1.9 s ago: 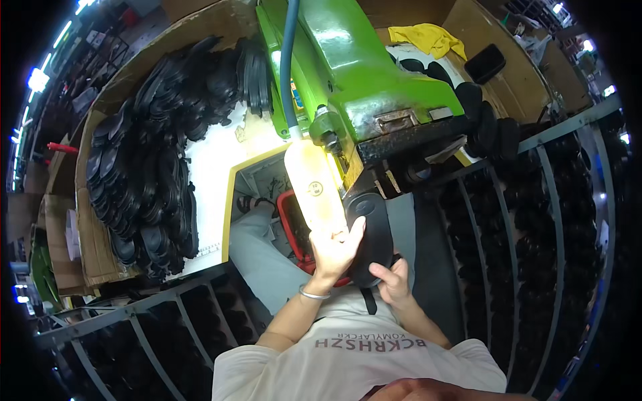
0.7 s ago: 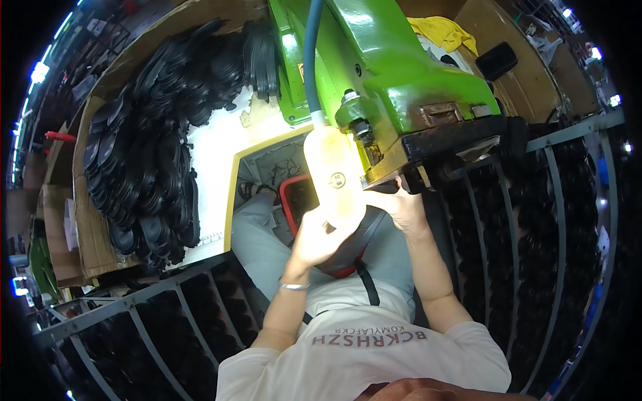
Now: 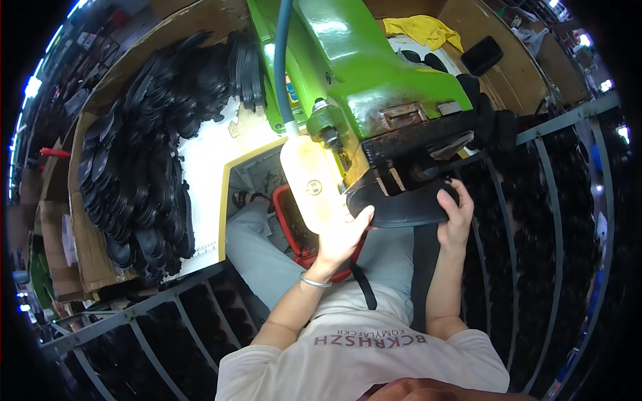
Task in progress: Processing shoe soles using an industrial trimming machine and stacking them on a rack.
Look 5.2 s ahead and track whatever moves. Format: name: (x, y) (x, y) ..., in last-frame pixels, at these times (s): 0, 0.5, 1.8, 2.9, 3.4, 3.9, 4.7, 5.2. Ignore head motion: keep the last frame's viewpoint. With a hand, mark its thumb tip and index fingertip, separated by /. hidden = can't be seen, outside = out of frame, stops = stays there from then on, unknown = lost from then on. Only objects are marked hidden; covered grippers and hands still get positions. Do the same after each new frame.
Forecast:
black shoe sole: (403, 205) (356, 210) (396, 202) (367, 206) (508, 145) (510, 129) stops
black shoe sole: hidden hidden hidden hidden hidden hidden (214, 107) (351, 232)
left hand: (369, 212)/(363, 201) (314, 215)/(309, 198) (363, 208)/(357, 198) (342, 235)/(332, 227) (392, 208)/(391, 199) (268, 180)/(262, 174) (219, 122)/(192, 128) (343, 236)/(328, 205)
right hand: (441, 194)/(443, 183) (392, 180)/(390, 162) (436, 183)/(436, 179) (373, 208)/(385, 192) (498, 150)/(504, 147) (514, 137)/(518, 146) (444, 180)/(447, 176) (370, 257)/(367, 234)

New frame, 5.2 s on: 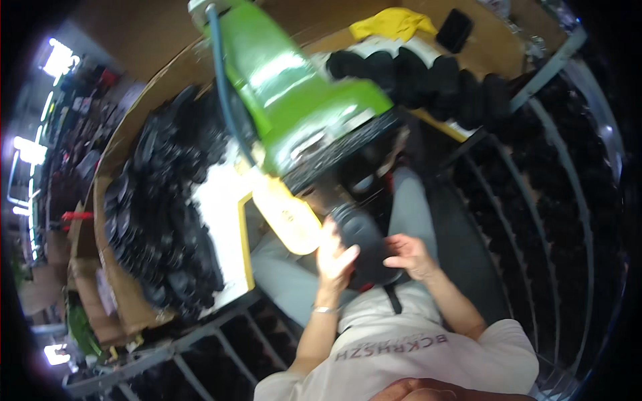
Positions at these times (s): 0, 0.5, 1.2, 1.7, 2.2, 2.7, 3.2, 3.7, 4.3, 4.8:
black shoe sole: (363, 244) (370, 245) (386, 209) (379, 208) (371, 214) (383, 203) (381, 208) (335, 236) (360, 225) (347, 247)
left hand: (352, 249)/(335, 223) (359, 224)/(354, 220) (359, 227)/(351, 216) (343, 236)/(335, 226) (327, 233)/(316, 220) (359, 221)/(343, 219) (344, 233)/(332, 226) (307, 243)/(297, 228) (352, 240)/(345, 225) (341, 259)/(328, 249)
right hand: (387, 262)/(381, 241) (379, 273)/(372, 250) (415, 167)/(417, 149) (412, 180)/(412, 151) (399, 180)/(396, 154) (419, 156)/(417, 132) (413, 170)/(413, 143) (379, 199)/(380, 179) (379, 197)/(381, 179) (352, 218)/(351, 191)

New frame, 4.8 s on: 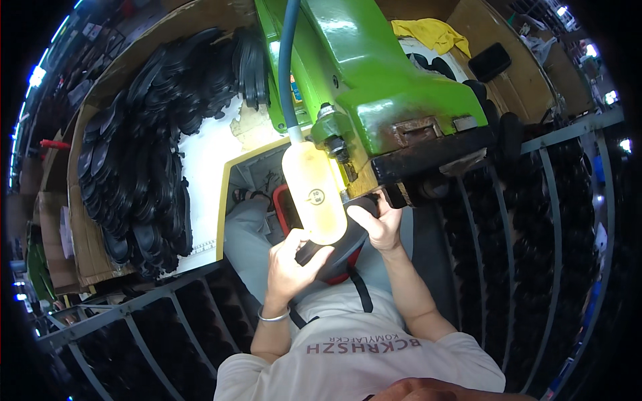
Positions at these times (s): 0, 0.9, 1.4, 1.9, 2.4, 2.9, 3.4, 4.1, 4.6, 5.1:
black shoe sole: (341, 239) (396, 215) (347, 220) (348, 231) (340, 238) (493, 132) (492, 124) stops
black shoe sole: hidden hidden hidden hidden hidden hidden hidden (223, 115) (355, 258) (378, 236)
left hand: (330, 249)/(318, 235) (353, 214)/(345, 202) (307, 230)/(299, 216) (340, 246)/(328, 239) (329, 250)/(322, 241) (336, 238)/(338, 232) (278, 145)/(273, 137) (226, 142)/(203, 136) (286, 256)/(318, 199) (389, 216)/(385, 206)
right hand: (353, 210)/(359, 181) (435, 212)/(433, 202) (380, 197)/(383, 172) (364, 210)/(374, 180) (352, 212)/(368, 191) (510, 162)/(517, 155) (491, 145)/(490, 145) (409, 190)/(408, 182) (372, 264)/(371, 246) (382, 252)/(389, 230)

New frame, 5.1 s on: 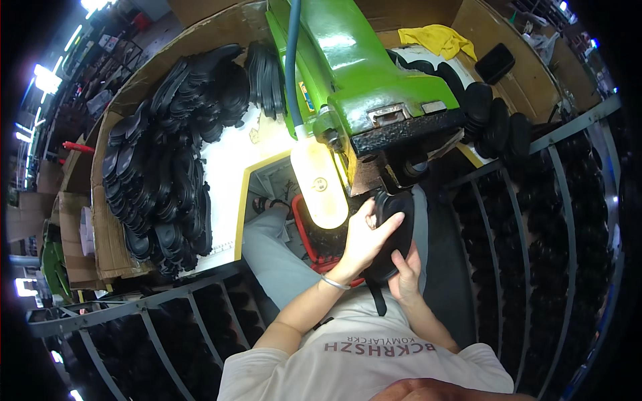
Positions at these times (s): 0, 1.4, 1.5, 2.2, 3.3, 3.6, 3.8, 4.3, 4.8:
black shoe sole: (389, 236) (393, 206) (392, 204) (354, 232) (361, 199) (361, 198) (354, 204) (354, 233) (500, 138)
left hand: (399, 214)/(395, 205) (361, 211)/(353, 208) (359, 212)/(351, 206) (359, 221)/(355, 210) (338, 217)/(339, 204) (357, 212)/(351, 200) (321, 216)/(313, 202) (354, 261)/(345, 258) (347, 237)/(349, 233)
right hand: (394, 251)/(401, 231) (429, 208)/(434, 192) (427, 204)/(432, 188) (369, 207)/(375, 186) (426, 187)/(430, 174) (432, 177)/(435, 167) (400, 191)/(404, 177) (356, 205)/(375, 170) (492, 170)/(490, 164)

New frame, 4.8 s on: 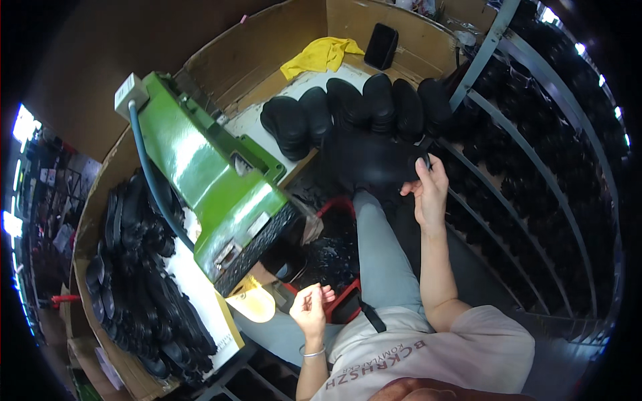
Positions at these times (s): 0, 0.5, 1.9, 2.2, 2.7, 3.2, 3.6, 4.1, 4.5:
black shoe sole: (376, 160) (350, 235) (360, 191) (325, 100) (307, 110) stops
black shoe sole: hidden hidden hidden hidden hidden (211, 265) (322, 294) (341, 272) (357, 261)
left hand: (317, 290)/(317, 285) (336, 265)/(327, 250) (305, 283)/(308, 272) (300, 270)/(304, 268) (204, 196)/(186, 192) (223, 278)/(211, 281) (318, 319)/(288, 292) (329, 258)/(327, 261) (322, 264)/(320, 264)
right hand: (413, 163)/(409, 156) (393, 226)/(391, 210) (367, 228)/(359, 220) (322, 124)/(332, 106) (344, 165)/(346, 148) (336, 226)/(334, 224) (347, 272)/(337, 256) (355, 296)/(347, 283) (384, 256)/(387, 237)

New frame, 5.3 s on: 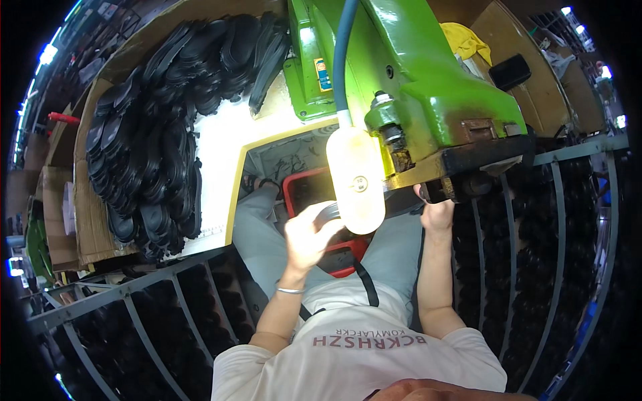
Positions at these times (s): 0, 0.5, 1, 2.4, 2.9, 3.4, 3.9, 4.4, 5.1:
black shoe sole: (386, 204) (350, 218) (380, 229) (373, 230) (502, 154) (495, 99) stops
black shoe sole: (268, 70) (268, 70) (268, 70) (268, 70) (251, 88) (236, 105) (367, 235) (385, 234) (374, 213)
left hand: (341, 219)/(336, 201) (309, 216)/(302, 202) (372, 208)/(368, 198) (365, 253)/(360, 239) (266, 145)/(268, 139) (221, 138)/(212, 130) (344, 240)/(340, 212) (384, 201)/(377, 199) (333, 222)/(327, 208)
right hand: (422, 184)/(428, 161) (395, 195)/(404, 164) (380, 209)/(396, 188) (368, 200)/(390, 168) (491, 184)/(496, 173) (477, 99)/(477, 105) (391, 232)/(380, 216) (375, 258)/(377, 236) (410, 203)/(417, 180)

